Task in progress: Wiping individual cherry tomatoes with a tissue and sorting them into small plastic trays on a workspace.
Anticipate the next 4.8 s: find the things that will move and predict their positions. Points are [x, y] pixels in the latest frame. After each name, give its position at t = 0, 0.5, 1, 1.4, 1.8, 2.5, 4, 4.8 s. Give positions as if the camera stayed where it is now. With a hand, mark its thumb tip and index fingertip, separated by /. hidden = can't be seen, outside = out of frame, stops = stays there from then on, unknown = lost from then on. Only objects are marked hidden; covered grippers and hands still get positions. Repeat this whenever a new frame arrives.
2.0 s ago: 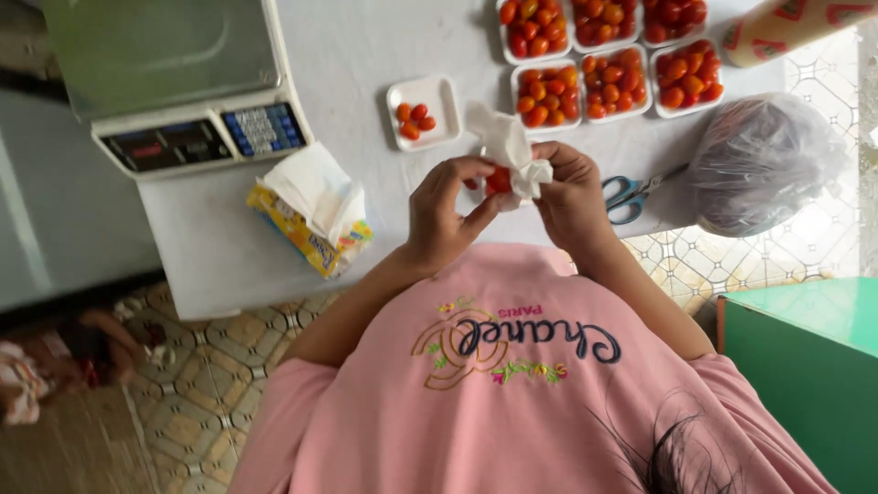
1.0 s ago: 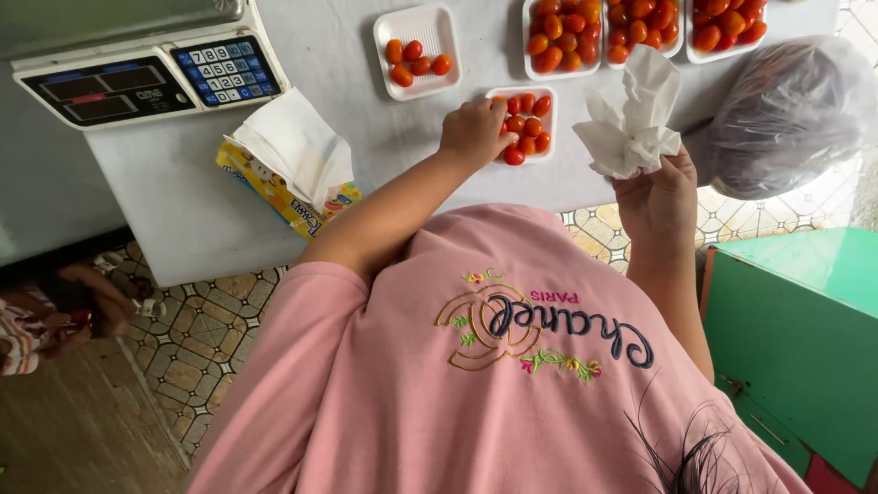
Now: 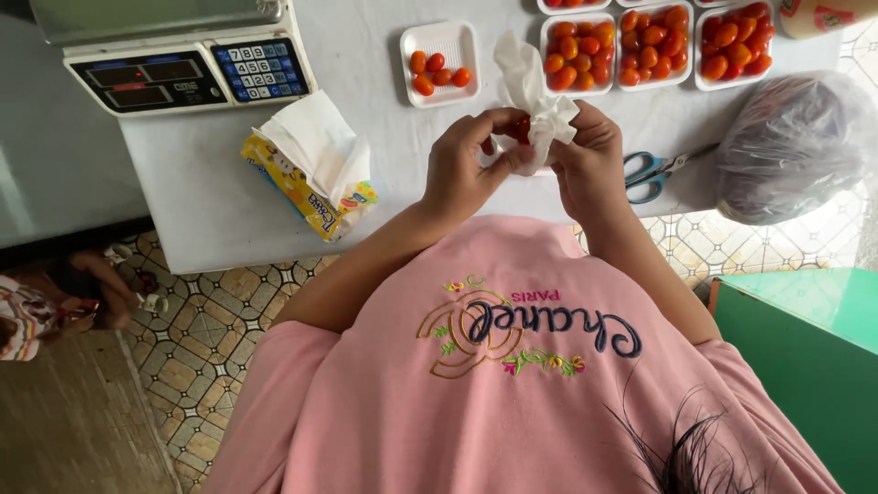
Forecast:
crumpled white tissue: [540, 110] [551, 98] [550, 116] [549, 129] [560, 130] [564, 111] [540, 123] [534, 129]
red cherry tomato: [523, 129] [541, 140] [529, 139] [536, 146] [554, 152] [534, 152] [529, 130] hidden
left hand: [537, 150]/[523, 122] [544, 157]/[543, 119] [540, 157]/[529, 133] [535, 156]/[534, 131] [546, 176]/[546, 140] [546, 170]/[527, 147] [539, 147]/[524, 133] [532, 125]/[548, 116]
right hand: [535, 132]/[543, 125] [553, 132]/[557, 119] [543, 138]/[550, 140] [544, 159]/[550, 149] [553, 150]/[561, 138] [565, 129]/[566, 118] [553, 122]/[529, 114] [564, 129]/[547, 102]

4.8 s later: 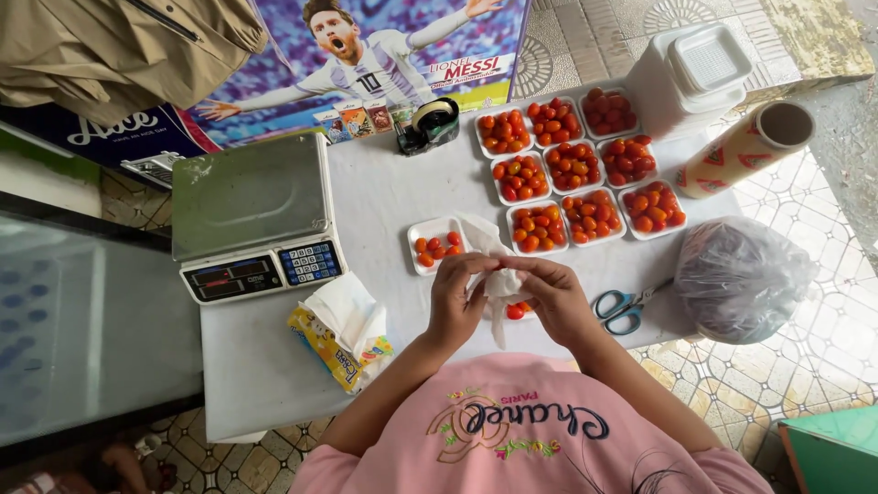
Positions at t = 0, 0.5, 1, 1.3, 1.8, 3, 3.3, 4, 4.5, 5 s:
crumpled white tissue: [497, 277] [500, 274] [492, 271] [512, 263] [505, 299] [564, 287] [605, 296] [524, 275] [516, 275] [529, 270]
red cherry tomato: hidden hidden [496, 280] [504, 279] [501, 285] [430, 243] [432, 235] stops
orange-red cherry tomato: hidden hidden hidden hidden hidden [498, 280] [498, 280] hidden hidden [513, 291]
left hand: [489, 273]/[496, 265] [508, 286]/[503, 274] [502, 285]/[498, 273] [500, 284]/[499, 275] [503, 295]/[504, 274] [432, 248]/[431, 240] [482, 271]/[480, 253] [545, 310]/[534, 280] [527, 300]/[518, 281] [523, 305]/[509, 274]
right hand: [517, 275]/[502, 259] [522, 269]/[518, 262] [504, 276]/[496, 267] [521, 279]/[527, 250] [511, 283]/[508, 273] [581, 292]/[588, 276] [621, 310]/[627, 290] [545, 286]/[540, 268] [537, 275]/[530, 268] [546, 280]/[534, 277]

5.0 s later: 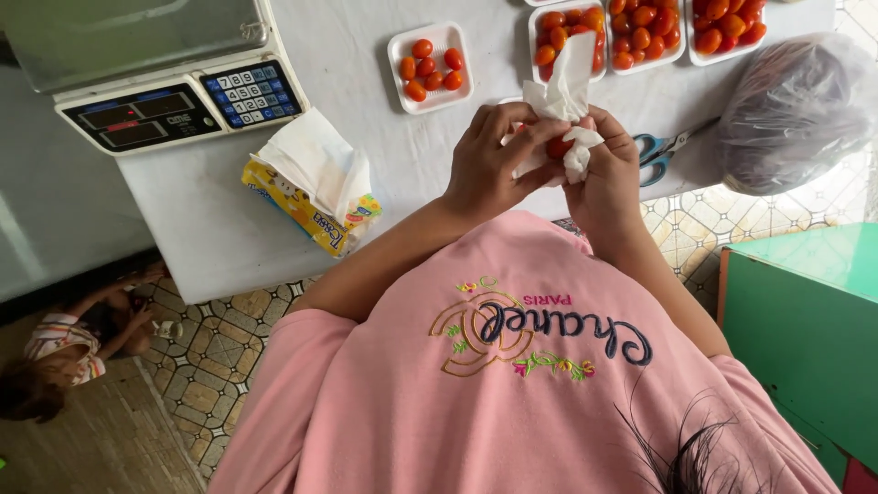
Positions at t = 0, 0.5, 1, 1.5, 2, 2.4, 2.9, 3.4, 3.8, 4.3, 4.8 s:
crumpled white tissue: [568, 110] [551, 111] [532, 121] [542, 128] [536, 140] [557, 123] [627, 157] [612, 143] [549, 113] [556, 123] [563, 130]
orange-red cherry tomato: [557, 147] [548, 144] [539, 141] [531, 138] [540, 164] [507, 138] [467, 110] [442, 92] stops
red cherry tomato: [531, 163] [531, 163] [531, 163] [531, 163] [531, 163] [531, 163] [531, 163] [530, 148] [529, 152] [556, 145] [535, 154]
left hand: [569, 167]/[561, 125] [543, 158]/[555, 123] [530, 147]/[517, 126] [525, 159]/[522, 138] [537, 173]/[548, 148] [518, 145]/[506, 138] [467, 110]/[462, 71] [538, 156]/[537, 136] [555, 156]/[542, 145] [541, 170]/[549, 132] [533, 153]/[538, 115]
right hand: [590, 125]/[573, 120] [564, 127]/[556, 118] [544, 134]/[539, 124] [548, 141]/[550, 135] [542, 152]/[536, 146] [567, 121]/[554, 128] [637, 164]/[637, 157] [625, 162]/[621, 147] [560, 129]/[550, 121] [558, 136]/[548, 126] [571, 124]/[559, 117]

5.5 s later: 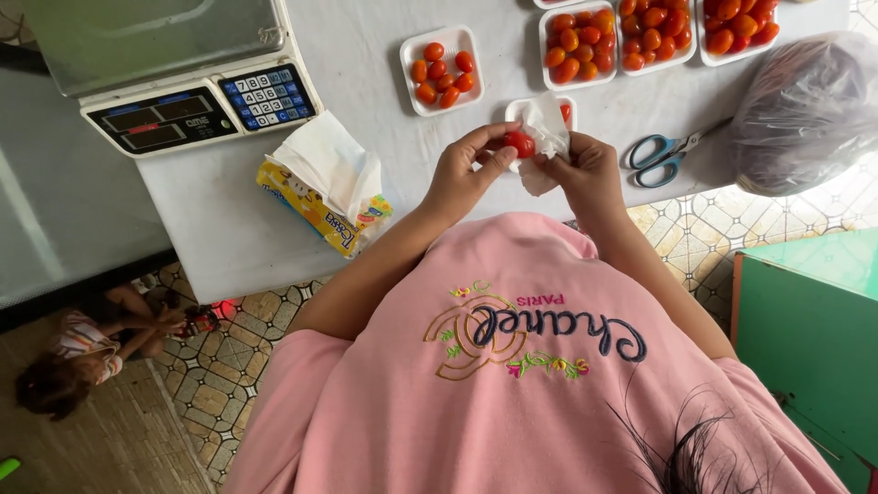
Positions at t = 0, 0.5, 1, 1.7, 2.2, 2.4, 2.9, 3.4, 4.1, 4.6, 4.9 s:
crumpled white tissue: [543, 140] [627, 187] [617, 167] [526, 127] [559, 132] [571, 133] [566, 157] [550, 168] [563, 155] [638, 174] [630, 169]
red cherry tomato: [519, 144] [455, 48] stops
orange-red cherry tomato: [535, 151] [535, 151] [537, 147] [550, 147] [568, 147] [571, 146] [568, 152] [557, 151] [543, 151] [419, 52] [413, 52]
left hand: [515, 151]/[519, 129] [462, 44]/[451, 46] [533, 158]/[540, 142] [554, 150]/[546, 158] [547, 151]/[556, 124] [564, 161]/[565, 128] [543, 141]/[545, 132] [539, 148]/[545, 139] [543, 161]/[540, 138] [426, 64]/[421, 46] [525, 112]/[526, 102]
right hand: [532, 157]/[537, 151] [622, 197]/[621, 189] [602, 202]/[609, 171] [545, 135]/[542, 138] [572, 123]/[546, 130] [580, 121]/[560, 137] [586, 135]/[564, 123] [546, 152]/[536, 138] [570, 134]/[561, 134] [643, 162]/[641, 164] [643, 157]/[622, 154]

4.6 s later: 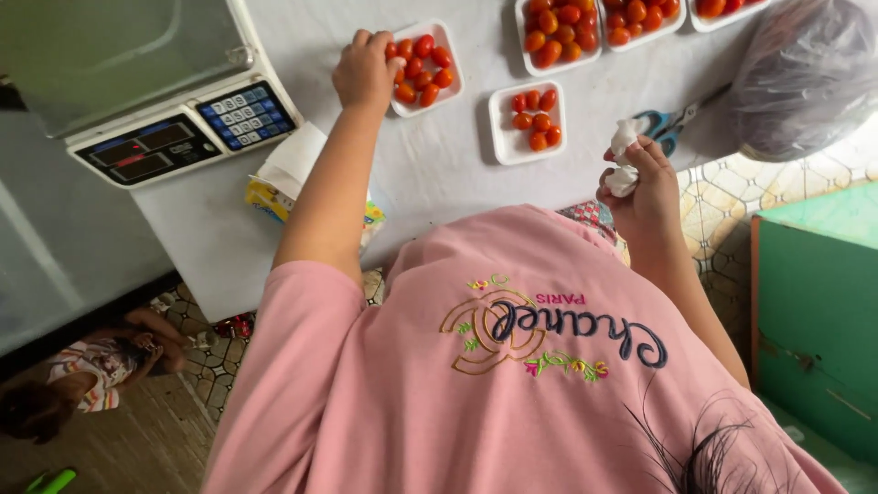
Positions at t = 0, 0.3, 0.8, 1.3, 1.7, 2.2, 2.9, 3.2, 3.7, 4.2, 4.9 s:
crumpled white tissue: [624, 158] [615, 153] [590, 119] [527, 117] [522, 122] [538, 116] [481, 128] [476, 139] [513, 181] [585, 146] [535, 118]
red cherry tomato: [523, 121] [523, 121] [522, 120] [533, 135] [527, 139] [518, 146] [457, 150] [452, 161] [464, 171] [410, 69] [392, 70]
orange-red cherry tomato: [553, 136] [553, 136] [553, 136] [553, 136] [553, 136] [553, 136] [553, 136] [553, 136] [553, 136] [553, 136] [518, 135]
left hand: [400, 61]/[392, 43] [506, 100]/[506, 90] [532, 129]/[528, 110] [539, 134]/[534, 144] [518, 129]/[528, 120] [523, 154]/[519, 122] [468, 153]/[457, 126] [480, 161]/[464, 136] [488, 178]/[488, 140] [421, 78]/[413, 60] [471, 128]/[467, 112]
right hand: [628, 145]/[626, 147] [626, 141]/[606, 138] [582, 142]/[596, 112] [556, 122]/[540, 109] [553, 130]/[541, 119] [543, 125]/[536, 132] [490, 137]/[492, 130] [489, 139]/[491, 139] [498, 161]/[485, 164] [588, 147]/[592, 147] [531, 124]/[548, 114]

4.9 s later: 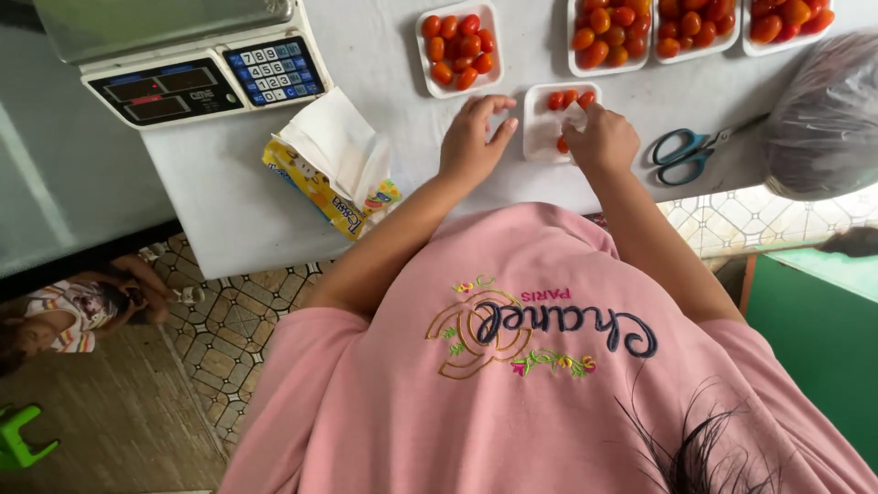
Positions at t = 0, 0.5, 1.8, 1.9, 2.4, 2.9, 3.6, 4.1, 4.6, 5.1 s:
crumpled white tissue: [575, 121] [569, 126] [545, 136] [541, 137] [585, 103] [553, 121] [567, 123] [569, 173] [586, 152] [583, 182]
orange-red cherry tomato: [556, 136] [534, 132] [546, 130] [533, 129] [530, 123] [536, 125] [549, 132] [549, 167] [469, 70] [452, 58]
left hand: [515, 122]/[513, 105] [527, 124]/[540, 114] [536, 117]/[540, 107] [523, 104]/[530, 107] [528, 111]/[548, 90] [545, 125]/[545, 100] [557, 147]/[550, 119] [554, 175]/[565, 148] [467, 76]/[475, 53] [439, 76]/[459, 41]
right hand: [570, 127]/[588, 119] [564, 120]/[572, 93] [561, 111]/[547, 100] [547, 124]/[538, 108] [602, 102]/[596, 77] [565, 121]/[558, 109] [575, 121]/[569, 115] [560, 161]/[537, 158] [595, 125]/[593, 142] [575, 148]/[574, 128]

